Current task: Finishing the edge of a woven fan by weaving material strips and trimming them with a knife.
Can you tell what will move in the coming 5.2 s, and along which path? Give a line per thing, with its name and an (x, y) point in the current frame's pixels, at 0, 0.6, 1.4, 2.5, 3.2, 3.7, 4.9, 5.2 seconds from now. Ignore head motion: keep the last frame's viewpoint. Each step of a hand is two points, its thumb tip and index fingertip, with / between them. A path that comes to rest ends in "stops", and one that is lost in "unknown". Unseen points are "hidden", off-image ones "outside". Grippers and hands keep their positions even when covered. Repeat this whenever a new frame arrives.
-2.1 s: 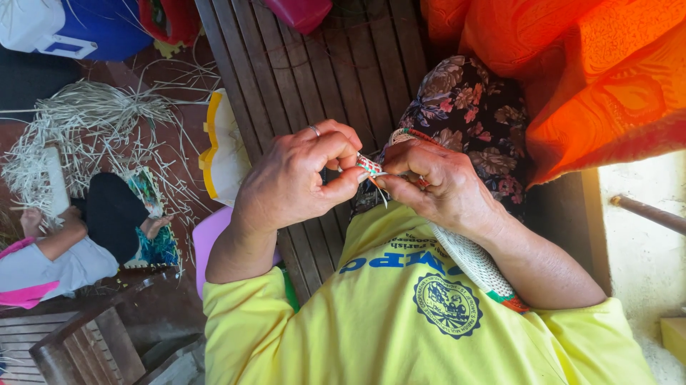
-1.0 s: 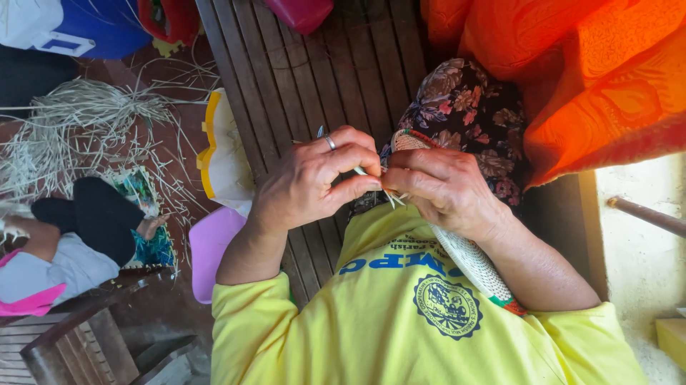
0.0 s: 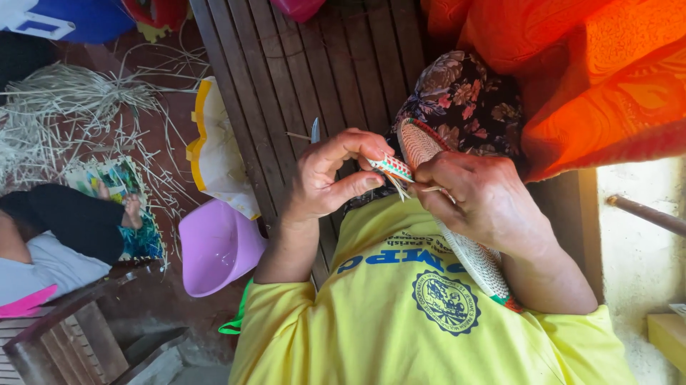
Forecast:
woven fan with orange and green trim: (450, 229) (453, 231) (461, 218) (461, 223) (461, 216) (466, 226) (463, 233) (462, 234)
left hand: (380, 180)/(377, 155) (396, 165)/(389, 149) (391, 169)/(394, 154) (406, 165)/(410, 157) (405, 162)/(406, 153) (403, 163)/(405, 152) (402, 189)/(401, 183) (401, 187)/(403, 179)
right hand: (422, 186)/(422, 182) (410, 180)/(405, 184) (409, 218)/(418, 190) (457, 180)/(443, 172) (434, 178)/(424, 172) (421, 170)/(423, 170) (416, 172)/(416, 174) (419, 175)/(413, 181)

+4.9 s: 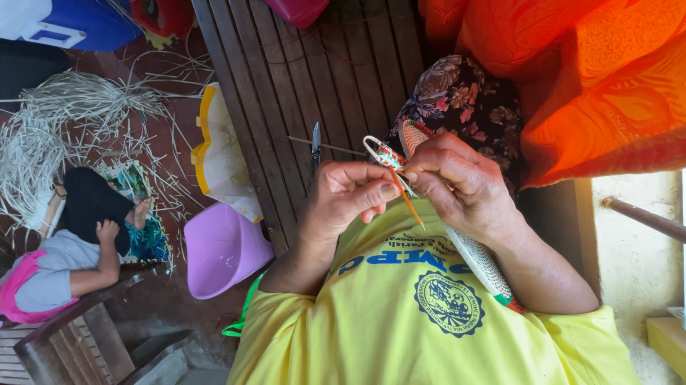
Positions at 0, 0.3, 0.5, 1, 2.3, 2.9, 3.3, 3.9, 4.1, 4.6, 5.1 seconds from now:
left hand: (395, 190)/(395, 184) (395, 187)/(397, 180) (393, 187)/(395, 176) (392, 193)/(391, 182) (379, 177)/(371, 169) (374, 180)/(368, 173) (377, 180)/(371, 172) (375, 182)/(367, 173) (375, 181)/(367, 174) (373, 187)/(367, 180) (382, 177)/(385, 171)
right hand: (407, 172)/(407, 174) (410, 175)/(404, 181) (412, 216)/(405, 194) (404, 199)/(398, 193) (396, 180)/(403, 176) (391, 180)/(400, 180) (391, 179)/(401, 183) (394, 177)/(402, 183) (394, 178)/(402, 184) (394, 181)/(402, 186) (413, 183)/(409, 181)

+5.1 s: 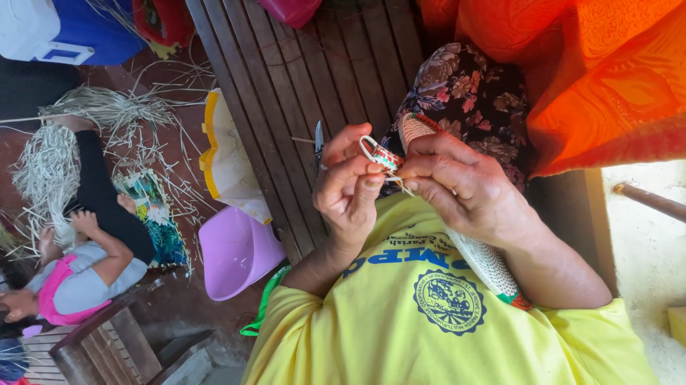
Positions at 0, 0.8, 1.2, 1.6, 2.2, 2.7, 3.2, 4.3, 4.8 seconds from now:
left hand: (374, 176)/(378, 169) (367, 174)/(371, 165) (368, 174)/(370, 165) (366, 175)/(369, 166) (376, 190)/(379, 177) (391, 190)/(390, 182) (384, 191)/(377, 185) (369, 181)/(359, 177) (367, 178)/(360, 174)
right hand: (407, 180)/(402, 178) (420, 181)/(399, 168) (417, 183)/(398, 167) (409, 180)/(397, 170) (389, 183)/(386, 172) (391, 179)/(391, 184) (393, 185)/(390, 187) (388, 176)/(392, 174) (387, 178)/(387, 170)

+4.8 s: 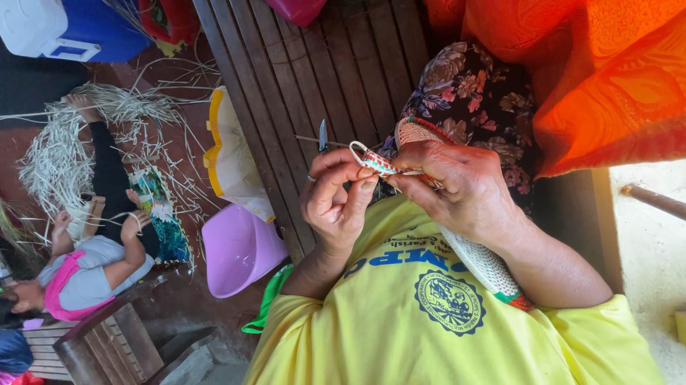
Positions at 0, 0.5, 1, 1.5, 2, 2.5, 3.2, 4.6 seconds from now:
woven fan with orange and green trim: (459, 237) (460, 237) (456, 230) (458, 231) (460, 233) (455, 220) (445, 219) (343, 199)
left hand: (372, 177)/(365, 173) (378, 176)/(369, 170) (383, 171)/(371, 165) (388, 168)/(369, 114) (394, 165)/(397, 129) (391, 160)/(403, 131) (386, 134)/(399, 104) (389, 117)/(415, 87)
right hand: (392, 177)/(392, 169) (393, 178)/(392, 172) (398, 173)/(393, 167) (400, 174)/(395, 165) (415, 181)/(398, 172) (426, 192)/(423, 191) (397, 179)/(407, 180) (428, 111)/(422, 98)

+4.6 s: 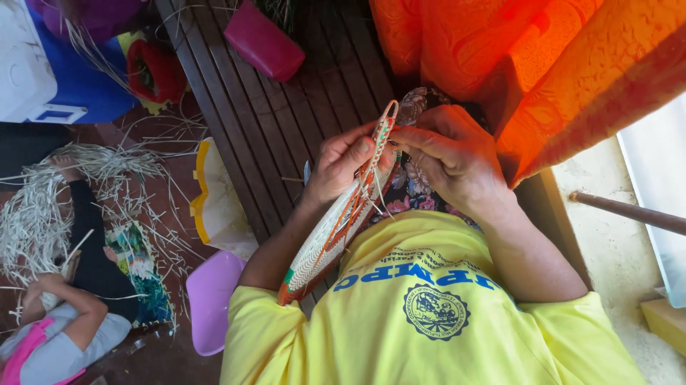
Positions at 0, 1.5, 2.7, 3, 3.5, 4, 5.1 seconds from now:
woven fan with orange and green trim: (336, 222) (364, 231) (368, 226) (364, 225) (359, 223) (361, 214) (364, 220)
left hand: (369, 148)/(389, 122) (413, 167)/(432, 146) (429, 174)/(427, 155) (419, 163)/(406, 124) (417, 161)/(412, 135) (404, 147)/(412, 131) (414, 153)/(407, 111)
right hand: (401, 140)/(395, 130) (450, 175)/(427, 147) (429, 144)/(428, 138) (427, 140)/(428, 134) (430, 137)/(429, 131) (429, 131)/(426, 126) (419, 144)/(410, 136)

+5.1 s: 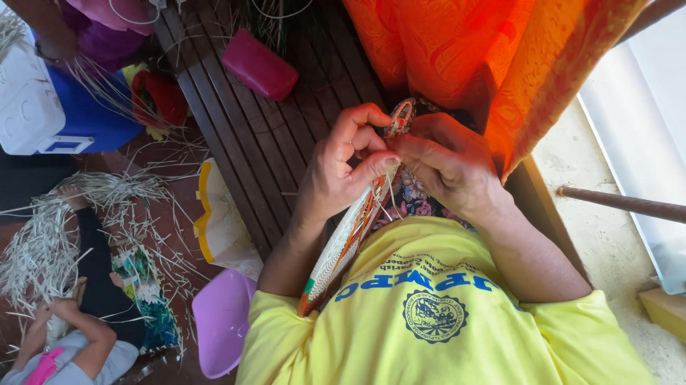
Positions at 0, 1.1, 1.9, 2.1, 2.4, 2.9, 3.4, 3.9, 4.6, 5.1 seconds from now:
left hand: (396, 158)/(387, 120) (384, 138)/(381, 135) (388, 137)/(385, 134) (390, 137)/(386, 135) (396, 136)/(391, 135) (416, 137)/(407, 124) (408, 157)/(396, 101) (395, 159)/(389, 112) (385, 146)/(391, 113) (392, 157)/(389, 116)
right hand: (401, 150)/(392, 143) (402, 140)/(406, 128) (403, 145)/(410, 126) (401, 146)/(407, 125) (406, 147)/(411, 131) (399, 142)/(401, 123) (407, 131)/(409, 131) (415, 119)/(419, 125) (424, 135)/(427, 125) (407, 141)/(400, 133)

